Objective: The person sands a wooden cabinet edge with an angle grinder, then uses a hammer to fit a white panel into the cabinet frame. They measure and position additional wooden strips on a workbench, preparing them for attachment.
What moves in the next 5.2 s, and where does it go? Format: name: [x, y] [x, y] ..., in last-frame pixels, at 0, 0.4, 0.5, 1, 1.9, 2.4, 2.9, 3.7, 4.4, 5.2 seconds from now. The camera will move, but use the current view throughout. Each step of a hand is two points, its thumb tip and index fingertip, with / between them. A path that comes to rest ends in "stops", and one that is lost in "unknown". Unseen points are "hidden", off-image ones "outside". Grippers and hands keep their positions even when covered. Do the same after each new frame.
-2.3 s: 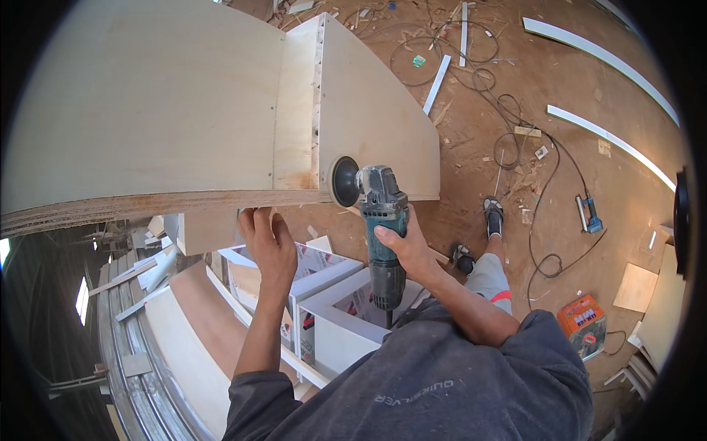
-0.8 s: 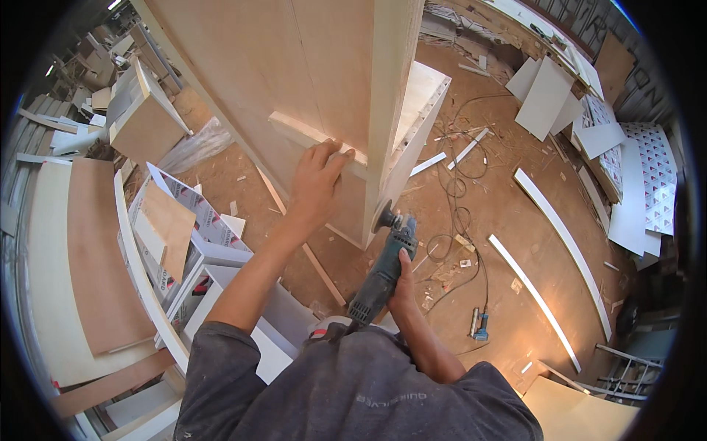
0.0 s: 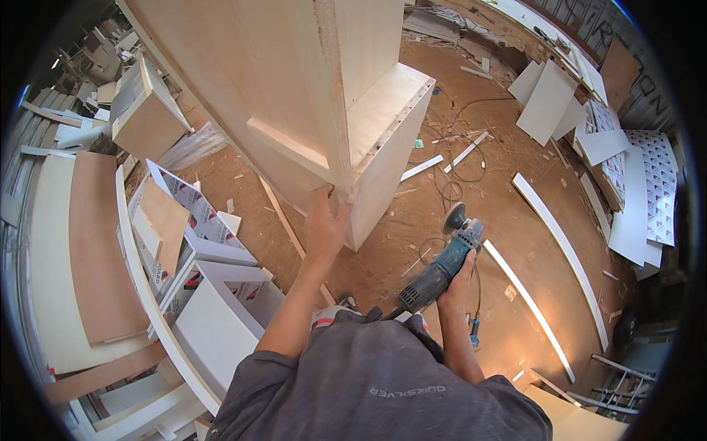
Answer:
teal angle grinder: [447, 262] [480, 233] [482, 221] [480, 199] [493, 241] [520, 198] hidden [378, 91] [352, 244] [382, 275]
left hand: [348, 198]/[330, 186] [342, 189]/[327, 189] [342, 190]/[324, 187] [299, 194]/[281, 182] [491, 340]/[502, 257] [491, 295]/[467, 229] [198, 7]/outside outside outside [274, 157]/[301, 143]
right hand: [472, 250]/[453, 246] [504, 219]/[485, 214] [506, 209]/[487, 205] [513, 192]/[491, 191] [525, 236]/[498, 214] [547, 233]/[538, 193] unknown

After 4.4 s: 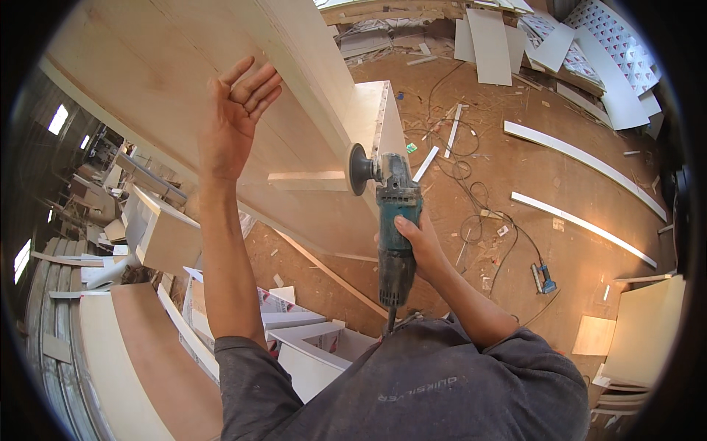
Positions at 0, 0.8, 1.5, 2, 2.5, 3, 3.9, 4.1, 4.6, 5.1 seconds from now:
teal angle grinder: [397, 220] [436, 252] [516, 226] [571, 244] [568, 266] [575, 265] [568, 282] [568, 282] hidden hidden
left hand: [211, 76]/[253, 60] [310, 174]/[323, 161] [519, 245]/[508, 243] [571, 254]/[566, 240] [513, 241]/[506, 239] [486, 268]/[476, 272] [502, 263]/[492, 268] [517, 253]/[506, 257] [473, 230]/[466, 236] [431, 130]/[426, 134]
right hand: [399, 216]/[395, 202] [456, 235]/[432, 243] [537, 219]/[520, 216] [567, 242]/[561, 246] [573, 263]/[566, 265] [579, 263]/[573, 265] [556, 298]/[560, 303] [544, 309]/[546, 312] [566, 221]/[565, 224] [485, 136]/[484, 139]

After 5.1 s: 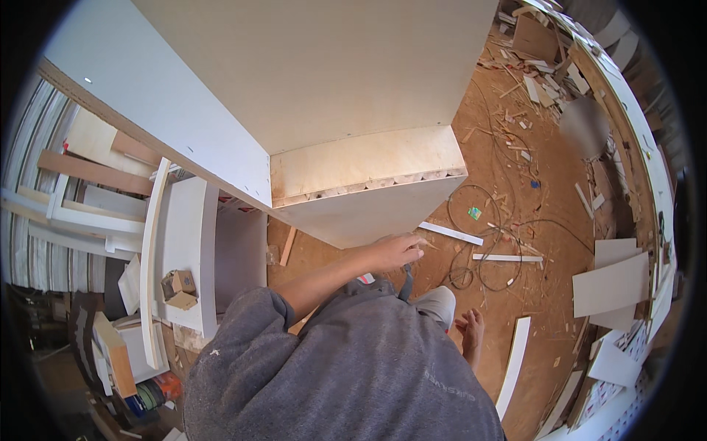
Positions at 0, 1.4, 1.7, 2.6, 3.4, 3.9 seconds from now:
left hand: [419, 253]/[420, 245] [277, 188]/[261, 173] [282, 180]/[268, 171] [276, 211]/[274, 195] [249, 217]/[239, 213] [407, 217]/[390, 208]
right hand: [470, 312]/[472, 309] [432, 263]/[432, 264] [454, 274]/[453, 274] [455, 274]/[456, 275] [454, 277]/[454, 280] [514, 268]/[509, 273]

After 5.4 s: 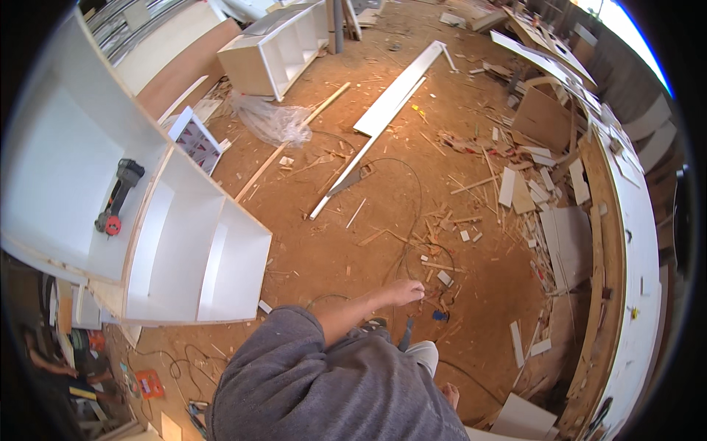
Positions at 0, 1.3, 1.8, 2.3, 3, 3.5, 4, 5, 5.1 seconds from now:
orange and black claw hammer: [113, 196] [113, 196] [113, 196] [115, 201] [120, 217] [126, 236] [119, 311] [93, 299] [92, 298]
left hand: [419, 292]/[417, 290] [318, 371]/[320, 371] [254, 397]/[259, 397] [286, 406]/[292, 403] [187, 394]/[192, 394] [109, 340]/[111, 336] [63, 275]/[74, 263] [89, 244]/[95, 243] [89, 244]/[95, 243]
right hand: [448, 381]/[443, 381] [353, 265]/[352, 265] [145, 221]/[147, 216] [114, 198]/[110, 196] [110, 192]/[110, 182] [101, 199]/[111, 193] [108, 299]/[113, 279] [86, 293]/[92, 284] [86, 292]/[92, 284]

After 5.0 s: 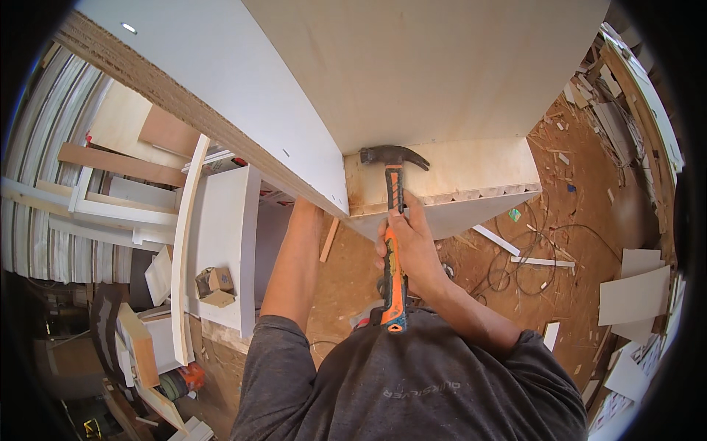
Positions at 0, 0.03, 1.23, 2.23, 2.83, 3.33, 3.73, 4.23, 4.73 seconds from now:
orange and black claw hammer: [394, 226] [388, 227] [399, 226] [404, 236] [384, 247] [419, 220] [378, 252] [395, 248] [381, 257]
left hand: [310, 137]/[324, 135] [310, 137]/[324, 135] [314, 138]/[325, 138] [319, 142]/[329, 145] [319, 144]/[327, 148] [271, 123]/[284, 106] [270, 140]/[280, 115] stops
right hand: [388, 212]/[388, 191] [386, 213]/[386, 192] [392, 216]/[394, 190] [392, 235]/[395, 206] [383, 245]/[389, 212] [414, 244]/[431, 189] [376, 268]/[384, 223] [387, 261]/[399, 218] [380, 261]/[390, 224]

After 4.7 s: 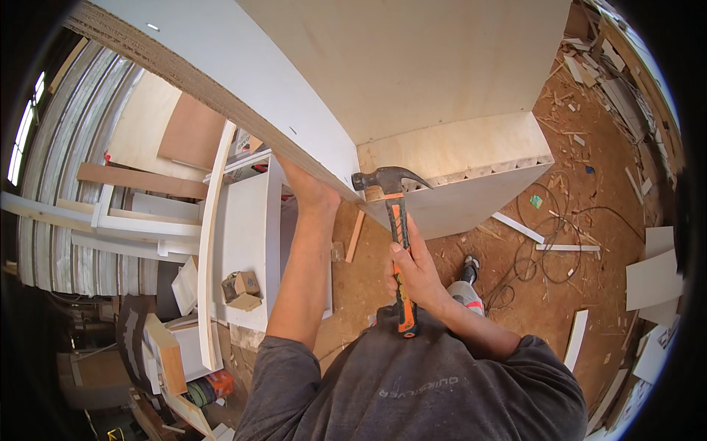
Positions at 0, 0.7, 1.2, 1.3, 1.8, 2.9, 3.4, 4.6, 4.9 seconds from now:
orange and black claw hammer: [400, 243] [400, 238] [423, 193] [437, 168] hidden hidden hidden [509, 172] [500, 186]
left hand: [281, 133]/[289, 110] [291, 137]/[305, 118] [198, 82]/[245, 46] [139, 51]/[198, 2] unknown
right hand: [398, 245]/[406, 209] [402, 235]/[410, 203] [420, 187]/[421, 132] [434, 165]/[435, 99] unknown

